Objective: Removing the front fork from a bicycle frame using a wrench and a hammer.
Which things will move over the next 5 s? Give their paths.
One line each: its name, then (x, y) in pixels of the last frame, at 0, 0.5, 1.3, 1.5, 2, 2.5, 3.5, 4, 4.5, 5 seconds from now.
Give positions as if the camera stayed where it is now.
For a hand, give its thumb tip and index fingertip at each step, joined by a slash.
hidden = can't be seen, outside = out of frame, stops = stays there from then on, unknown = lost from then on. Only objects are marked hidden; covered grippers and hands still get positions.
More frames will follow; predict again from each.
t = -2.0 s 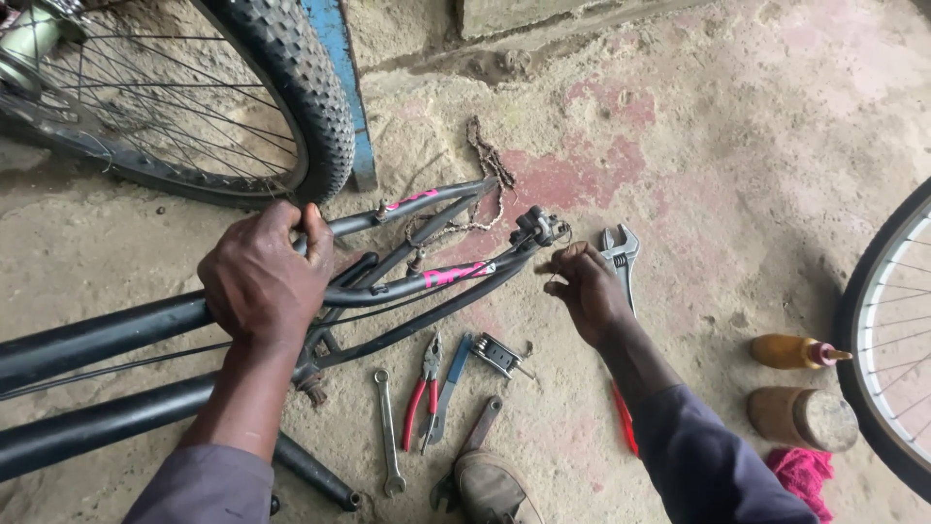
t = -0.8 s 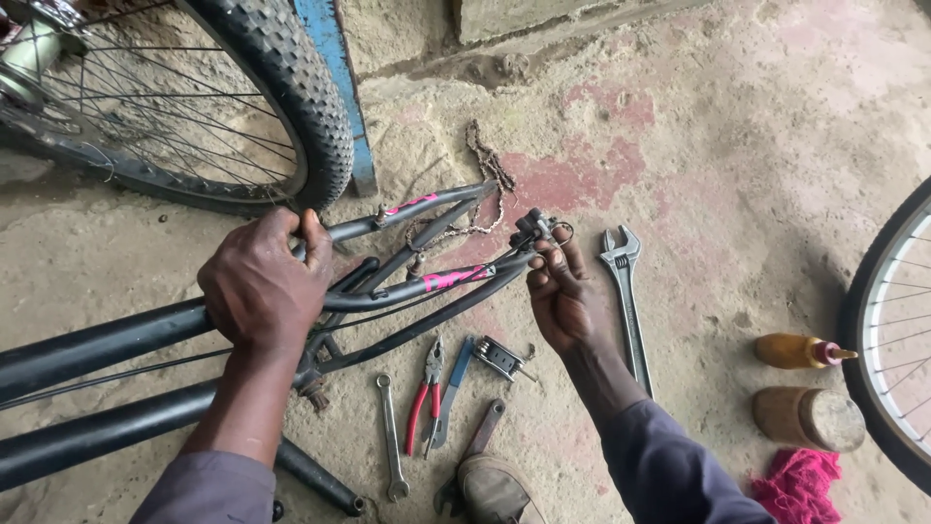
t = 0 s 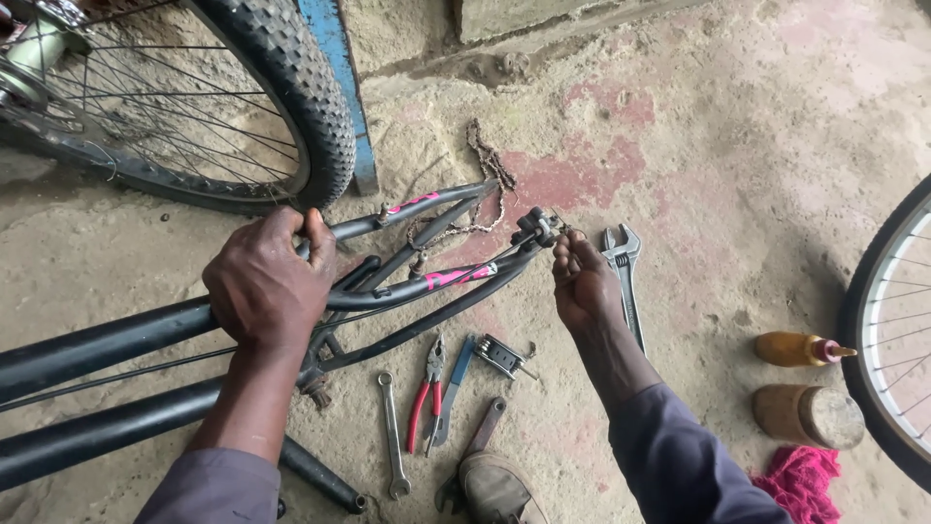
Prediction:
black bicycle frame with suspension fork: (199, 316) (201, 318) (198, 313) (198, 316) (205, 320) (211, 317) (212, 317) (203, 316) (54, 436) outside
black brake cable: (134, 370) (136, 369) (136, 366) (137, 369) (143, 370) (150, 367) (117, 389) (518, 426) (329, 414) outside
left hand: (306, 220)/(301, 241) (306, 220)/(301, 238) (303, 218)/(297, 238) (302, 218)/(298, 240) (306, 220)/(302, 242) (313, 221)/(309, 239) (310, 220)/(303, 237) (310, 218)/(307, 236) (306, 306)/(276, 285) outside
right hand: (578, 236)/(572, 234) (580, 234)/(588, 237) (598, 254)/(584, 250) (608, 247)/(581, 230) (601, 228)/(592, 215) (609, 251)/(592, 255) (459, 281)/(456, 294) (421, 437)/(414, 440) (430, 437)/(420, 431) (96, 480)/(123, 435)

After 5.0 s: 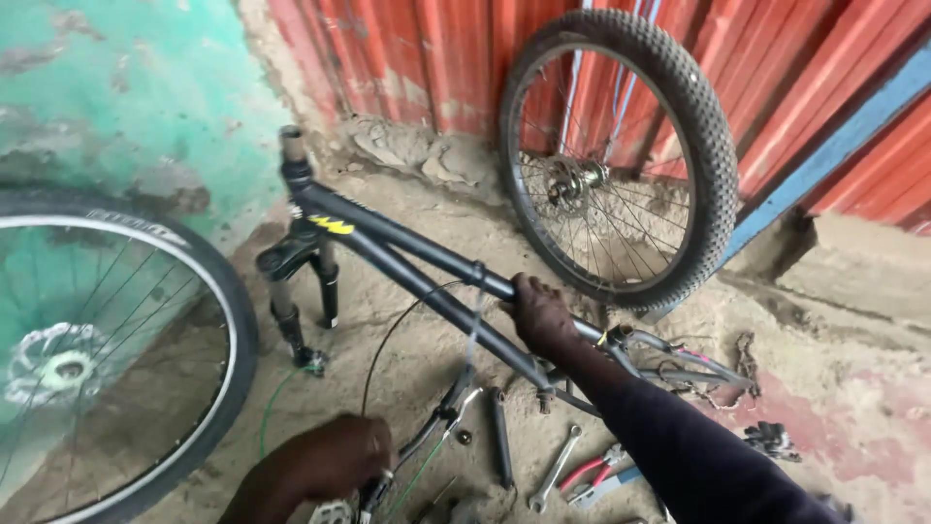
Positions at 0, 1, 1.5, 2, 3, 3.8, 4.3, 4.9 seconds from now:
black bicycle frame with suspension fork: (473, 279) (478, 258) (472, 256) (469, 253) (485, 253) (489, 250) (484, 248) (494, 268)
black brake cable: (390, 332) (297, 307) (190, 251) (230, 301) (78, 359) (172, 362) stops
left hand: (382, 457)/(376, 456) (234, 331)/(256, 364) (109, 393)/(86, 392) (421, 253)/(423, 251) outside/(14, 443) (311, 418)/(309, 414) (294, 393)/(299, 390) (307, 356)/(285, 327)
right hand: (501, 302)/(517, 295) (501, 292)/(504, 274) (504, 284)/(502, 272) (500, 292)/(505, 272) (519, 291)/(521, 278) (506, 301)/(529, 267) (498, 303)/(521, 269) (532, 317)/(552, 294)

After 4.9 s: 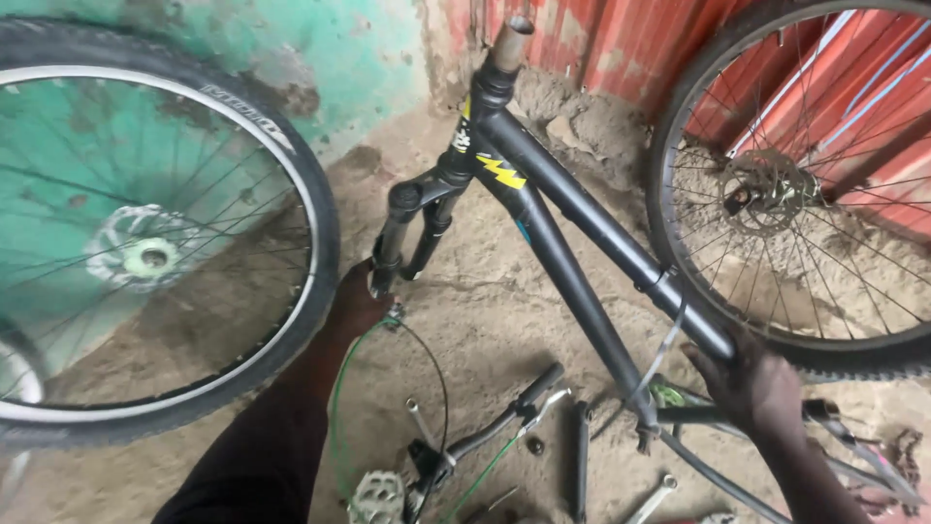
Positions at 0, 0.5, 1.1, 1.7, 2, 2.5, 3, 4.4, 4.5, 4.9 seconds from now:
black bicycle frame with suspension fork: (640, 269) (677, 257) (648, 271) (630, 285) (627, 289) (626, 305) (655, 304) stops
black brake cable: (247, 240) (247, 240) (247, 240) (247, 240) (247, 240) (247, 240) (247, 240) (507, 311) (506, 312) (475, 258)
green brake cable: (335, 408) (335, 408) (335, 408) (335, 408) (335, 408) (335, 408) (335, 408) (549, 333) (550, 336) (575, 365)
black handlebar with brake levers: (439, 460) (439, 460) (439, 460) (439, 460) (439, 460) (439, 460) (423, 438) (459, 416) (456, 416) (424, 426)
left hand: (391, 302)/(376, 261) (383, 284)/(376, 282) (392, 319)/(384, 322) (421, 304)/(404, 315) (428, 310)/(411, 318) (435, 326)/(429, 308) (442, 398)/(437, 388) (477, 424)/(473, 413) (473, 424)/(470, 411) (437, 437)/(434, 420)
right hand: (690, 349)/(719, 327) (740, 404)/(770, 384) (710, 372)/(724, 381) (666, 326)/(686, 339) (661, 336)/(678, 334) (677, 374)/(684, 365) (589, 455)/(595, 457) outside outside outside

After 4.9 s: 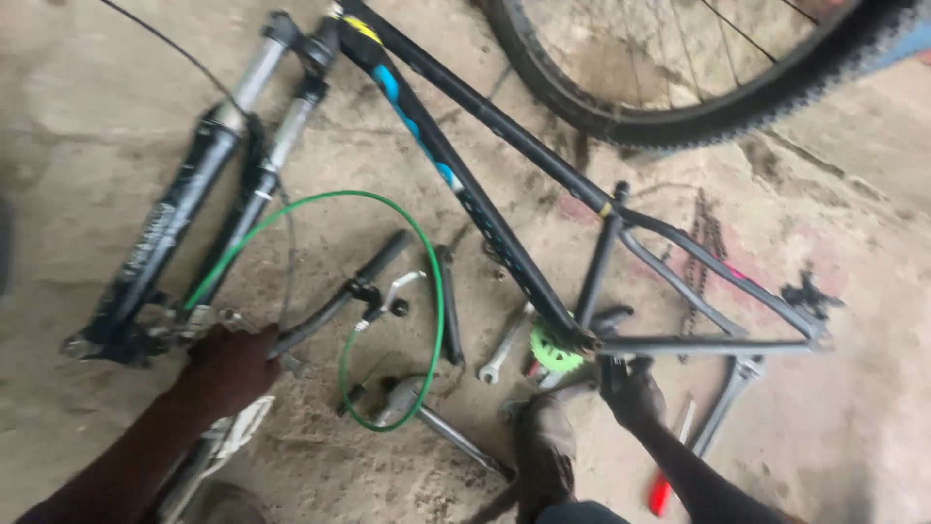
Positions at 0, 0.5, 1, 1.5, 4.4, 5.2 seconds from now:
black brake cable: (240, 109) (191, 113) (184, 131) (222, 150) stops
green brake cable: (425, 240) (423, 222) (400, 213) stops
black handlebar with brake levers: (247, 364) (291, 389) (315, 409) (312, 419) stops
folding hex key multi-tool: (614, 376) (533, 380) (342, 390) (221, 403) (242, 420) (200, 442)
left hand: (274, 367)/(266, 347) (314, 404)/(294, 369) (202, 381)/(269, 386) (145, 347)/(195, 357) (192, 370)/(259, 391) (150, 409)/(204, 389)

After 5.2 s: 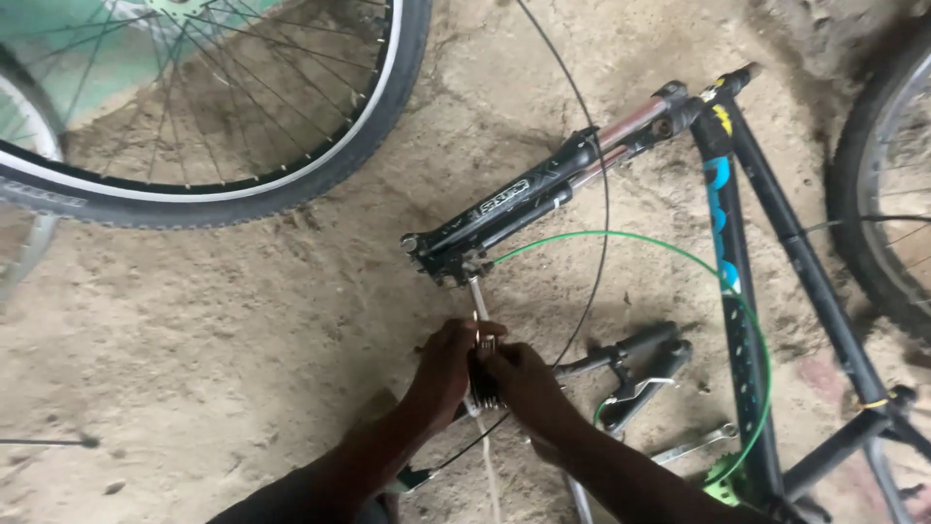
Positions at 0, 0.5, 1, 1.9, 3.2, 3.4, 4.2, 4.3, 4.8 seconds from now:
green brake cable: (727, 284) (727, 284) (727, 284) (727, 284) (720, 290) (723, 289) (584, 468) stops
folding hex key multi-tool: (484, 376) (471, 356) (463, 364) (471, 346) (458, 364) (462, 362) (389, 320) (362, 334) (506, 441)
left hand: (467, 327)/(497, 335) (460, 318)/(488, 321) (468, 306)/(485, 325) (466, 271)/(447, 242) (443, 310)/(464, 331) (480, 331)/(457, 328) (398, 316)/(400, 316) (370, 325)/(371, 323) (533, 397)/(532, 374)
right hand: (484, 353)/(478, 365) (465, 328)/(465, 341) (469, 319)/(456, 341) (445, 330)/(456, 341) (513, 263)/(501, 267) (504, 264)/(494, 270) (642, 281)/(620, 279) (639, 312)/(616, 311) (644, 512)/(578, 422)

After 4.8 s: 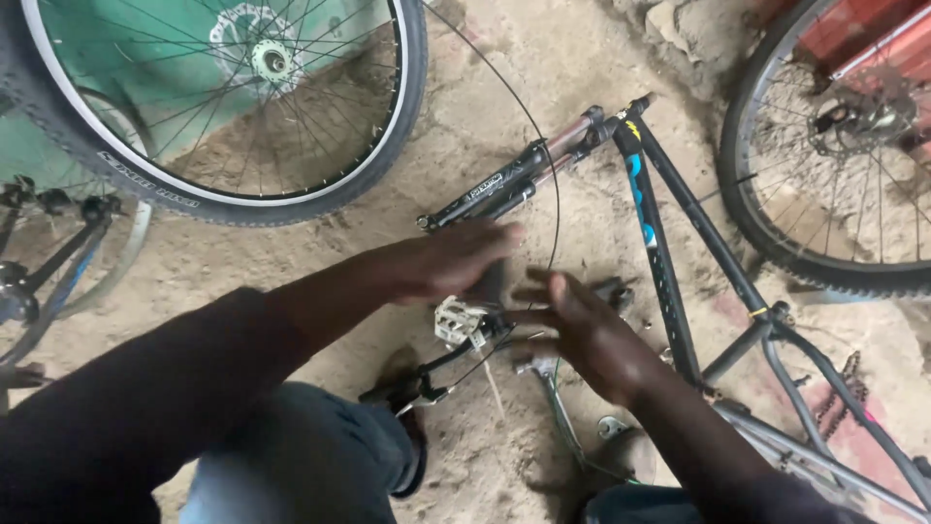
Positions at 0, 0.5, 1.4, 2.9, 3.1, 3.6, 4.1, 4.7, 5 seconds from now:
black brake cable: (541, 143) (541, 143) (541, 143) (541, 143) (541, 143) (541, 143) (541, 143) (541, 143) (537, 173)
green brake cable: (560, 415) (560, 415) (560, 415) (560, 415) (560, 415) (560, 415) (560, 415) (560, 415) (556, 460)
folding hex key multi-tool: (490, 279) (729, 274) (822, 289) outside (553, 434) outside (512, 443) (531, 406) (531, 406)
left hand: (501, 235)/(504, 250) (457, 255)/(456, 246) (452, 243)/(434, 240) (591, 418)/(571, 408) (530, 363)/(521, 361) (561, 321)/(565, 351) (489, 429)/(492, 423) (455, 287)/(450, 289) (470, 337)/(457, 323)
right hand: (557, 271)/(531, 267) (702, 233)/(686, 244) (756, 230)/(730, 244) (636, 394)/(622, 392) (621, 390)/(625, 381) (580, 341)/(566, 344) (647, 371)/(669, 342) (635, 369)/(653, 337) (645, 370)/(661, 340)

